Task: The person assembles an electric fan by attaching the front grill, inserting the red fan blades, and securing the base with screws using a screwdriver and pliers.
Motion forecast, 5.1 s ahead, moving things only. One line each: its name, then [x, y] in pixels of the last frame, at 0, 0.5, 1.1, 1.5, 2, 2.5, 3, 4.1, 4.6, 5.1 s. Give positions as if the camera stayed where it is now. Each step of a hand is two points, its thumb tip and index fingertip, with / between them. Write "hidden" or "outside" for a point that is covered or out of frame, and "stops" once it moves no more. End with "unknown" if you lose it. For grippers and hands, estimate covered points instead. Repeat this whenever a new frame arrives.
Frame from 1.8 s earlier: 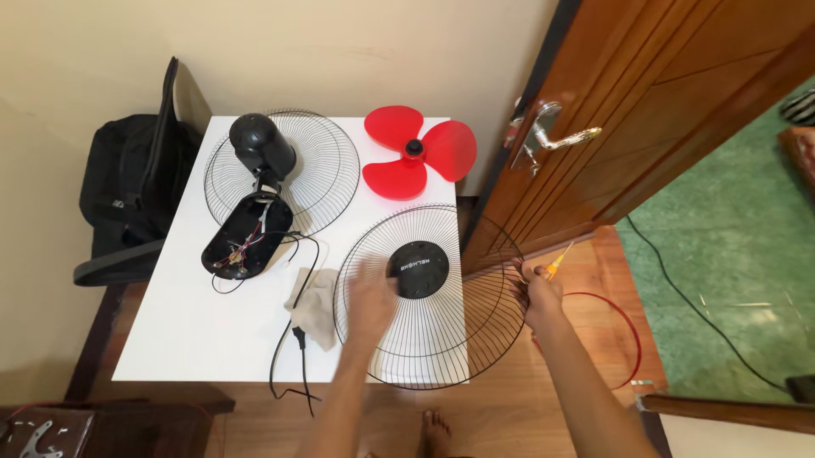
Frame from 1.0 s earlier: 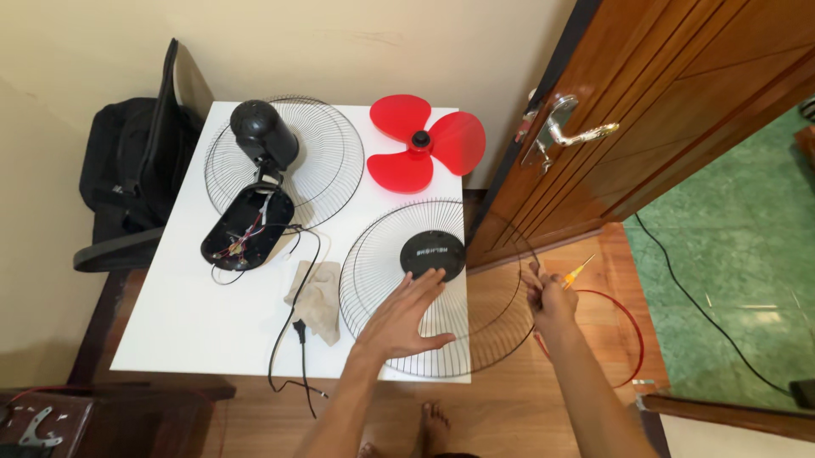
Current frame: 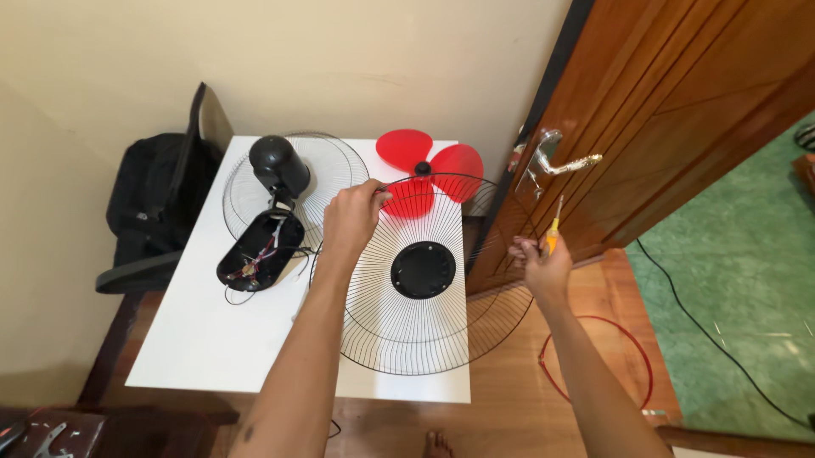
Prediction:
black wire front fan grill with round hub: [423, 271] [428, 287] stops
yellow-orange screwdriver: [554, 232] [522, 245] [379, 338] [292, 360] stops
red plastic grill rim ring: [596, 366] [596, 366] [596, 366] [596, 366] [596, 366] [596, 366] [596, 366] [687, 356] [622, 402] [493, 345]
left hand: [388, 196]/[381, 188] [412, 331]/[408, 304] [364, 323]/[361, 321] [288, 345]/[284, 336] [293, 341]/[287, 324] [541, 393]/[544, 370] [615, 373]/[612, 358] [648, 347]/[644, 325] [541, 329]/[551, 296] [434, 266]/[435, 246]
right hand: [524, 244]/[534, 245] [507, 258]/[522, 261] [374, 344]/[381, 341] [335, 362]/[337, 337] [363, 356]/[363, 348] [572, 358]/[573, 355] [609, 383]/[605, 382] [689, 336]/[683, 314] [671, 308]/[656, 295] [531, 248]/[522, 236]

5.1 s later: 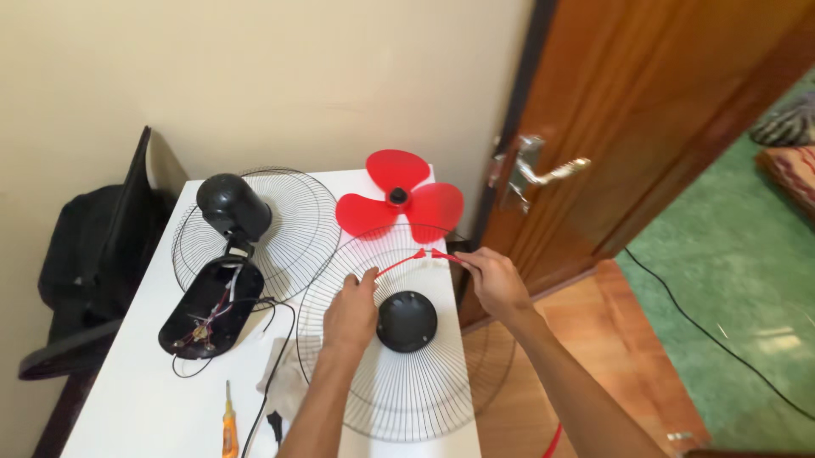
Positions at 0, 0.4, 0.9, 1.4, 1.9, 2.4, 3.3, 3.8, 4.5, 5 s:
black wire front fan grill with round hub: [406, 322] [406, 322] [424, 325] [419, 322] [412, 322] [414, 323] [405, 318] [399, 314] [413, 326] [404, 338]
red plastic grill rim ring: [439, 366] [413, 302] [419, 295] [416, 301] [411, 312] [416, 322] [404, 323] [396, 316] [414, 329] [404, 343]
left hand: [373, 291]/[374, 271] [351, 245]/[356, 226] [356, 255]/[362, 251] [346, 263]/[347, 266] [330, 272]/[330, 275] [325, 289]/[324, 290] [347, 337]/[340, 324] [379, 399]/[368, 393] [356, 385]/[343, 392] [342, 385]/[333, 386]
right hand: [466, 262]/[457, 251] [444, 221]/[434, 217] [438, 226]/[434, 222] [457, 235]/[456, 225] [484, 259]/[488, 257] [494, 282]/[501, 283] [508, 318]/[503, 321] [487, 349]/[493, 341] [473, 374]/[486, 371] [379, 388]/[382, 367]

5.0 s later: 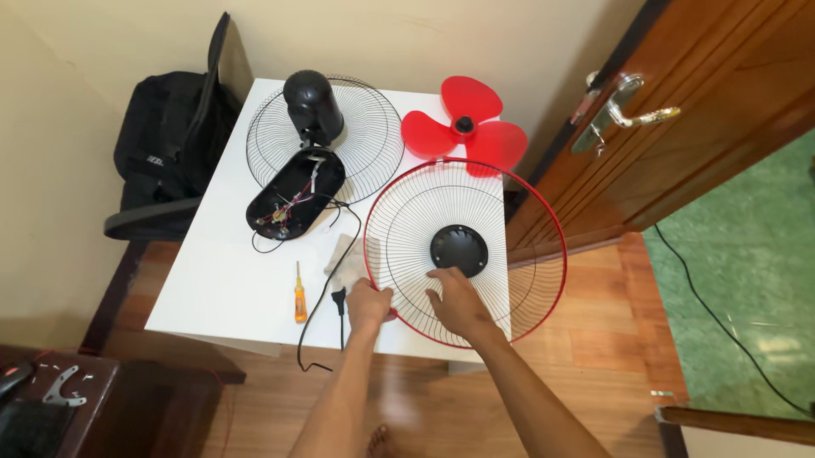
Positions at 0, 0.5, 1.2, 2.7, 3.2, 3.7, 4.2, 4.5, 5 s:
black wire front fan grill with round hub: [460, 251] [460, 244] [460, 244] [464, 231] [485, 175] [490, 163] [486, 170] [483, 173] [479, 173]
yellow-orange screwdriver: [299, 296] [299, 296] [327, 252] [517, 142] [536, 93] [531, 87] [505, 101] stops
red plastic grill rim ring: [465, 252] [466, 245] [466, 245] [469, 232] [489, 185] [488, 173] [483, 182] stops
left hand: [389, 290]/[379, 290] [378, 257]/[367, 261] [334, 267]/[329, 264] [407, 181]/[401, 176] [442, 109]/[449, 74] [460, 91]/[469, 78] [459, 91]/[471, 77] [459, 96]/[470, 80] [453, 96]/[466, 80]
right hand: [427, 294]/[430, 278] [414, 283]/[415, 278] [362, 247]/[370, 250] [502, 159]/[512, 150] [515, 115]/[535, 112] [521, 95]/[538, 109] [508, 113]/[511, 96] [507, 114]/[514, 87] [524, 90]/[534, 85]

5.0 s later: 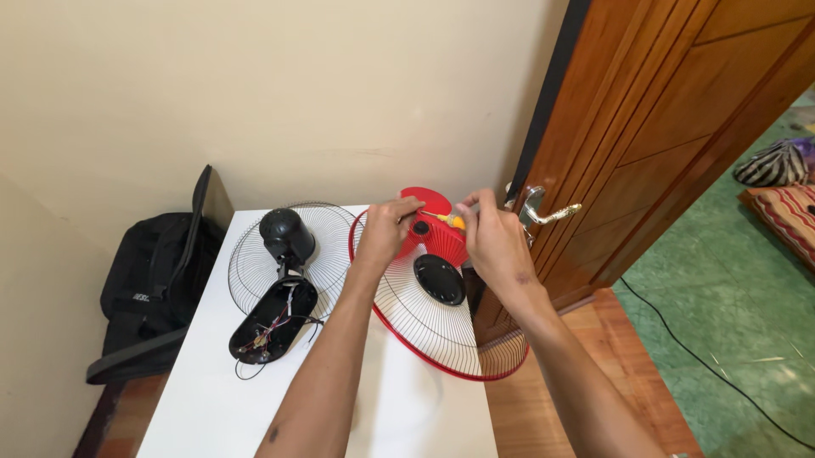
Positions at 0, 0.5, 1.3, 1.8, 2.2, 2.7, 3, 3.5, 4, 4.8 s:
black wire front fan grill with round hub: [438, 281] [437, 283] [438, 284] [439, 282] [438, 281] [434, 278] [439, 298] [443, 345] [457, 345] [443, 349]
yellow-orange screwdriver: [450, 220] [457, 224] [455, 221] [465, 224] [456, 217] [465, 223] [476, 218] [456, 249] [460, 249] [430, 326]
red plastic grill rim ring: [439, 294] [439, 294] [439, 297] [440, 295] [439, 292] [435, 288] [445, 305] [451, 348] [463, 352] [450, 350]
left hand: [411, 215]/[419, 202] [411, 216]/[397, 171] [414, 220]/[365, 160] [416, 222]/[372, 160] [416, 221]/[374, 158] [418, 221]/[409, 177] [383, 234]/[386, 226] [381, 283]/[380, 273] [367, 326]/[368, 324] [331, 335]/[325, 322]
right hand: [460, 212]/[468, 205] [452, 219]/[470, 196] [465, 209]/[480, 197] [458, 216]/[474, 195] [458, 212]/[473, 197] [467, 239]/[474, 220] [492, 228]/[484, 221] [468, 258]/[466, 255] [464, 256]/[471, 250] [379, 317]/[379, 310]

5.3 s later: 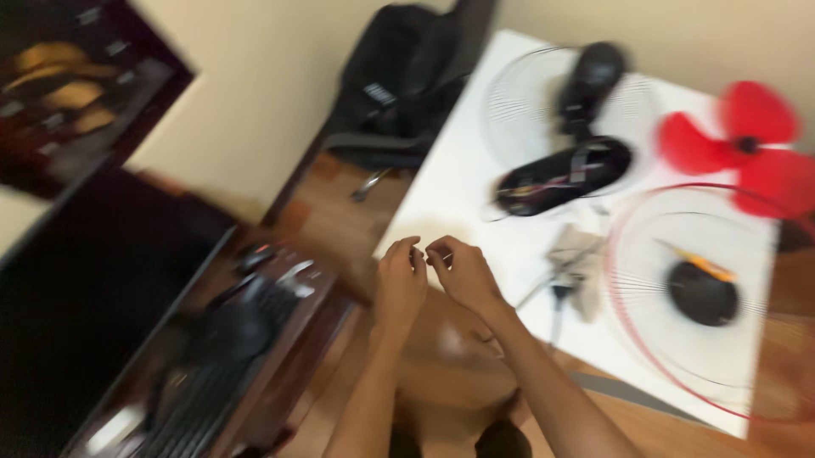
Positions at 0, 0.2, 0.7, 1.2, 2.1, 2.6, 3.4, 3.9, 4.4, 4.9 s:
black oval base cover plate: [229, 335] [229, 335] [229, 335] [220, 328] [393, 251] [535, 232] [544, 209] [542, 203] [576, 191] [576, 191]
black fan body with motor, base and rear grill: [579, 135] [579, 135] [579, 135] [579, 135] [579, 135] [579, 135] [573, 162] [567, 159] stops
left hand: [415, 252]/[417, 241] [328, 272]/[329, 268] [260, 341]/[262, 334] [248, 341]/[252, 332] [387, 234]/[385, 219] [506, 217]/[530, 210] [525, 208]/[535, 203] [525, 201]/[538, 193] [554, 193]/[561, 187] [554, 194]/[555, 188]
right hand: [429, 255]/[429, 251] [342, 273]/[340, 270] [282, 316]/[291, 298] [267, 330]/[293, 305] [433, 202]/[435, 208] [588, 255]/[607, 239] [624, 193]/[628, 194] [625, 182]/[628, 177] [628, 179]/[630, 175] [626, 172]/[639, 174]

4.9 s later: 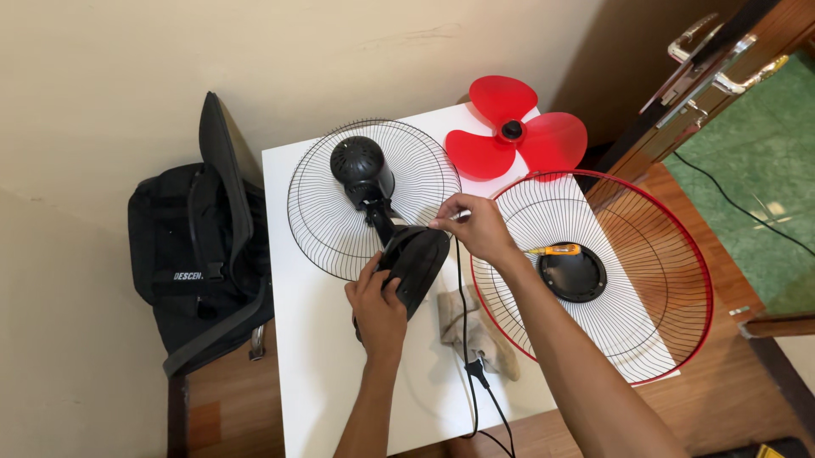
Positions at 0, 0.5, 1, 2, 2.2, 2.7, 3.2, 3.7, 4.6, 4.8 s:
left hand: [394, 283]/[391, 276] [397, 278]/[392, 272] [334, 279]/[341, 272] [382, 288]/[377, 258] [388, 289]/[378, 257] [393, 291]/[383, 252] [382, 315]/[371, 278] [378, 319]/[372, 280] [411, 271]/[393, 245] [402, 282]/[384, 244]
right hand: [431, 224]/[441, 216] [433, 245]/[444, 229] [433, 243]/[445, 230] [432, 248]/[452, 236] [433, 248]/[450, 242] [421, 252]/[448, 234] [408, 302]/[433, 268] [418, 298]/[428, 288] [439, 255]/[442, 245] [431, 272]/[441, 261]

